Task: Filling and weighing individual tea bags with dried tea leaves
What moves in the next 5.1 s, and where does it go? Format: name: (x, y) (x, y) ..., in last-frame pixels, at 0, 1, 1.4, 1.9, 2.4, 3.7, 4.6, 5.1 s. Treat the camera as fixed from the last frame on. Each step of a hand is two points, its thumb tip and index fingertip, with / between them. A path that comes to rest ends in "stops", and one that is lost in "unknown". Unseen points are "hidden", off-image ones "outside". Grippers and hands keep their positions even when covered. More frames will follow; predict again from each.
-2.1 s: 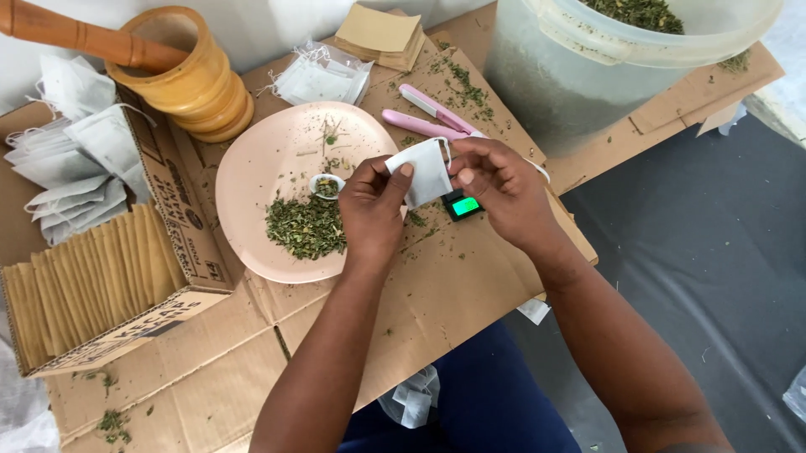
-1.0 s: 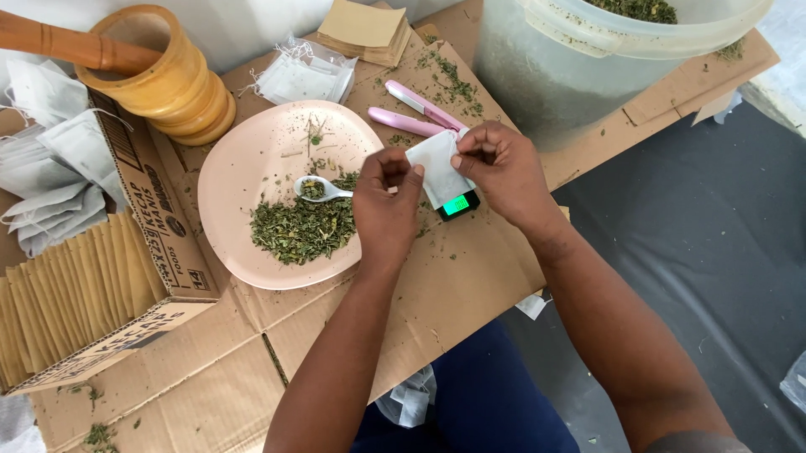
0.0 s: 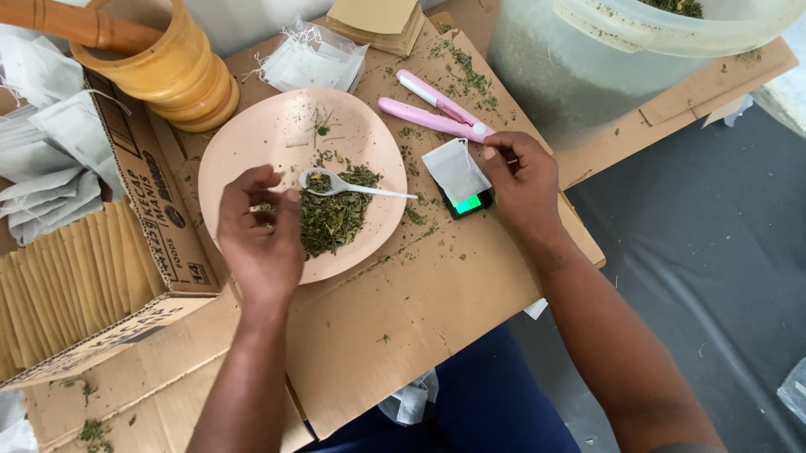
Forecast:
white drawstring tea bag: (456, 171) (456, 171) (456, 171) (456, 171) (456, 171) (456, 174) (376, 195) (287, 204)
left hand: (291, 193)/(270, 171) (263, 205)/(250, 190) (264, 206)/(250, 189) (265, 206)/(251, 189) (265, 205)/(252, 190) (260, 204)/(246, 189) (326, 233)/(313, 193) (322, 227)/(312, 197)
right hand: (490, 146)/(484, 141) (499, 142)/(488, 140) (498, 142)/(487, 140) (499, 142)/(485, 141) (497, 141)/(485, 143) (447, 149)/(443, 144) (387, 166)/(373, 171) (278, 182)/(268, 169)

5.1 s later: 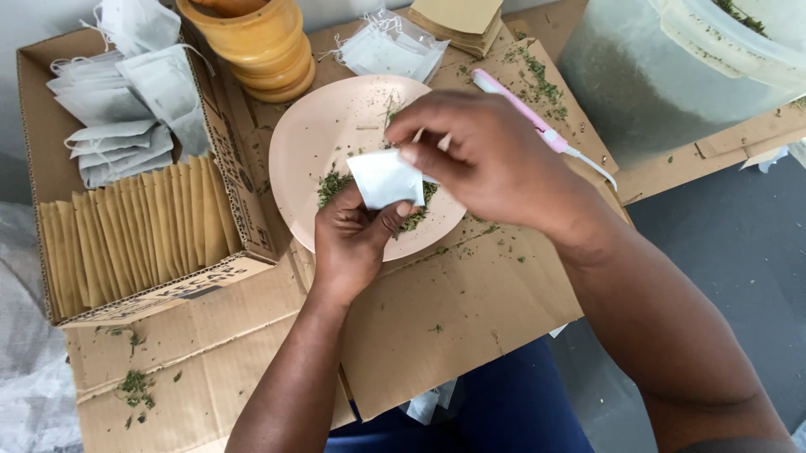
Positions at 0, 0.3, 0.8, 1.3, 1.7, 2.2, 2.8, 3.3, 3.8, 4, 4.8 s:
white drawstring tea bag: (385, 179) (367, 167) (356, 162) (355, 162) (354, 164) (359, 164) (359, 164) (361, 165) (387, 176) (396, 178) (527, 152)
left hand: (409, 207)/(399, 177) (390, 189)/(385, 174) (375, 183)/(367, 167) (373, 183)/(369, 171) (373, 183)/(370, 171) (378, 184)/(374, 171) (377, 185)/(373, 173) (380, 185)/(376, 173) (407, 194)/(402, 173) (417, 203)/(410, 179) (410, 202)/(409, 181)
right hand: (399, 152)/(388, 139) (508, 131)/(498, 116) (550, 170)/(524, 165) (551, 164)/(522, 167) (551, 166)/(523, 166) (590, 161)/(554, 151) (551, 193)/(547, 157) (551, 190)/(548, 156) (500, 183)/(497, 158) (454, 193)/(450, 163) (550, 164)/(551, 154)

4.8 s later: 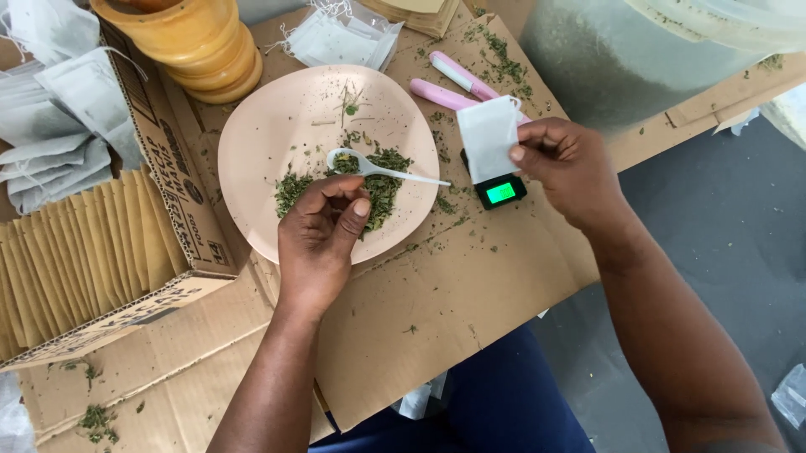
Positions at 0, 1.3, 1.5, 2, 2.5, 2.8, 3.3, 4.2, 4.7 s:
right hand: (513, 149)/(513, 139) (536, 142)/(531, 136) (542, 139)/(535, 134) (543, 140)/(537, 136) (545, 139)/(537, 136) (545, 139)/(537, 138) (544, 139)/(537, 136) (536, 129)/(531, 118) (483, 114)/(475, 105)

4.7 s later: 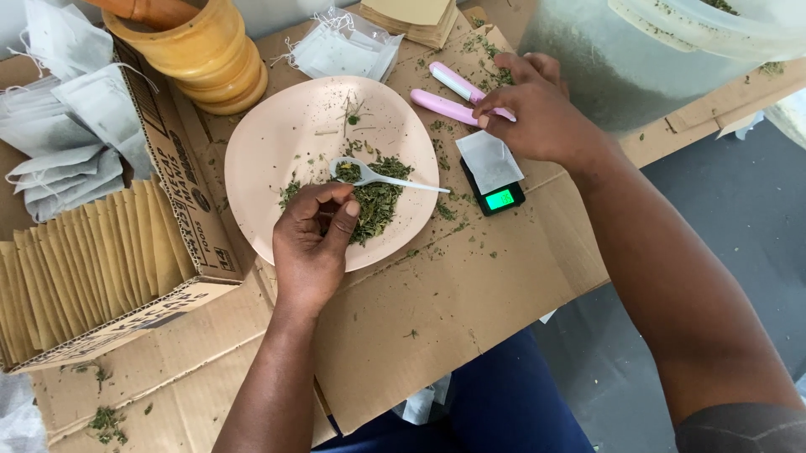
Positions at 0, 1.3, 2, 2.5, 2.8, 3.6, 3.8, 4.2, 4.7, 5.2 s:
white drawstring tea bag: (489, 161) (349, 176) (267, 185) (266, 184) (269, 184) (301, 192) (306, 175) (318, 170) stops
white plastic spoon: (383, 179) (383, 179) (370, 180) (382, 171) (376, 155) (332, 165) (343, 149) (344, 154) (355, 156) (361, 158)
left hand: (353, 204)/(350, 191) (323, 202)/(308, 170) (259, 179)/(260, 173) (254, 180)/(263, 176) (257, 181)/(266, 178) (273, 187)/(289, 165) (310, 198)/(275, 146) (310, 193)/(276, 151) (313, 194)/(290, 160) (313, 194)/(293, 162)
right hand: (482, 122)/(474, 113) (357, 146)/(360, 144) (380, 175)/(379, 166) (395, 177)/(395, 169) (397, 163)/(387, 153) (350, 148)/(337, 156) (358, 133)/(352, 140) (365, 137)/(352, 144) (363, 152)/(356, 146) (371, 155)/(362, 146)

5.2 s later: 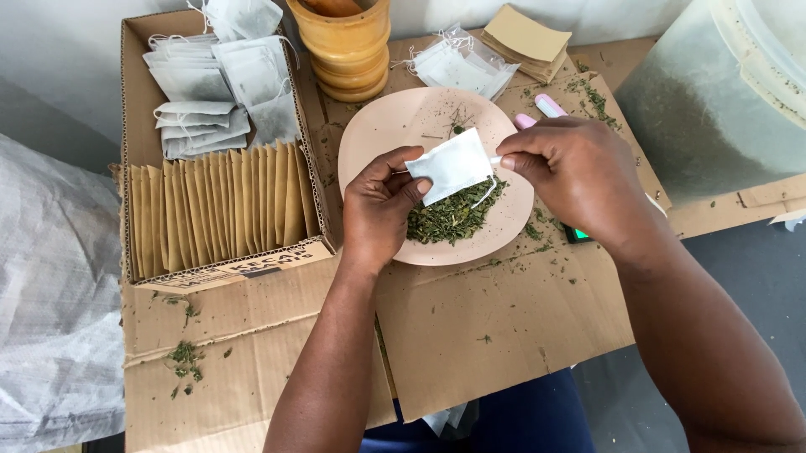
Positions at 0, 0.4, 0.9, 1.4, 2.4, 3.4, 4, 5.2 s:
white drawstring tea bag: (450, 165) (449, 165) (449, 165) (450, 165) (435, 152) (434, 156) (433, 155) (446, 159)
white plastic spoon: (495, 160) (496, 159) (499, 157) (498, 160) (536, 139) (487, 186) stops
left hand: (428, 185)/(420, 153) (428, 184)/(418, 150) (427, 185)/(415, 153) (429, 185)/(419, 152) (419, 179)/(397, 136) (443, 185)/(426, 146) (440, 184)/(426, 149) (454, 192)/(441, 154)
right hand: (504, 160)/(497, 149) (507, 159)/(499, 148) (508, 158)/(500, 151) (509, 159)/(501, 151) (558, 142)/(550, 131) (457, 173)/(452, 164) (500, 163)/(484, 157) (468, 144)/(475, 123)

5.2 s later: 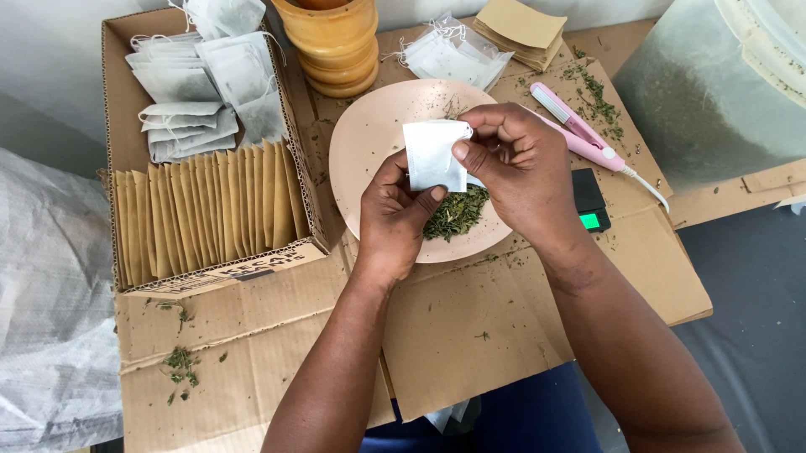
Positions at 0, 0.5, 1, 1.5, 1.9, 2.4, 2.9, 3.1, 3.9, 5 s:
white drawstring tea bag: (436, 155) (521, 161) (598, 178) (497, 202) (474, 204) (458, 196) (456, 195) (455, 195) (462, 199) (563, 174)
left hand: (446, 188)/(432, 149) (447, 190)/(431, 149) (451, 190)/(451, 161) (503, 224)/(478, 170) (482, 212)/(463, 173) (471, 202)/(449, 167) (470, 200)/(448, 165) (471, 200)/(449, 166) (475, 203)/(454, 170) (473, 201)/(462, 171)
right hand: (458, 138)/(464, 117) (533, 144)/(549, 109) (622, 168)/(638, 142) (513, 197)/(529, 158) (542, 188)/(555, 149) (618, 185)/(594, 186) (618, 187)/(590, 188) (619, 188)/(590, 187) (587, 191)/(583, 175) (579, 189)/(580, 166)

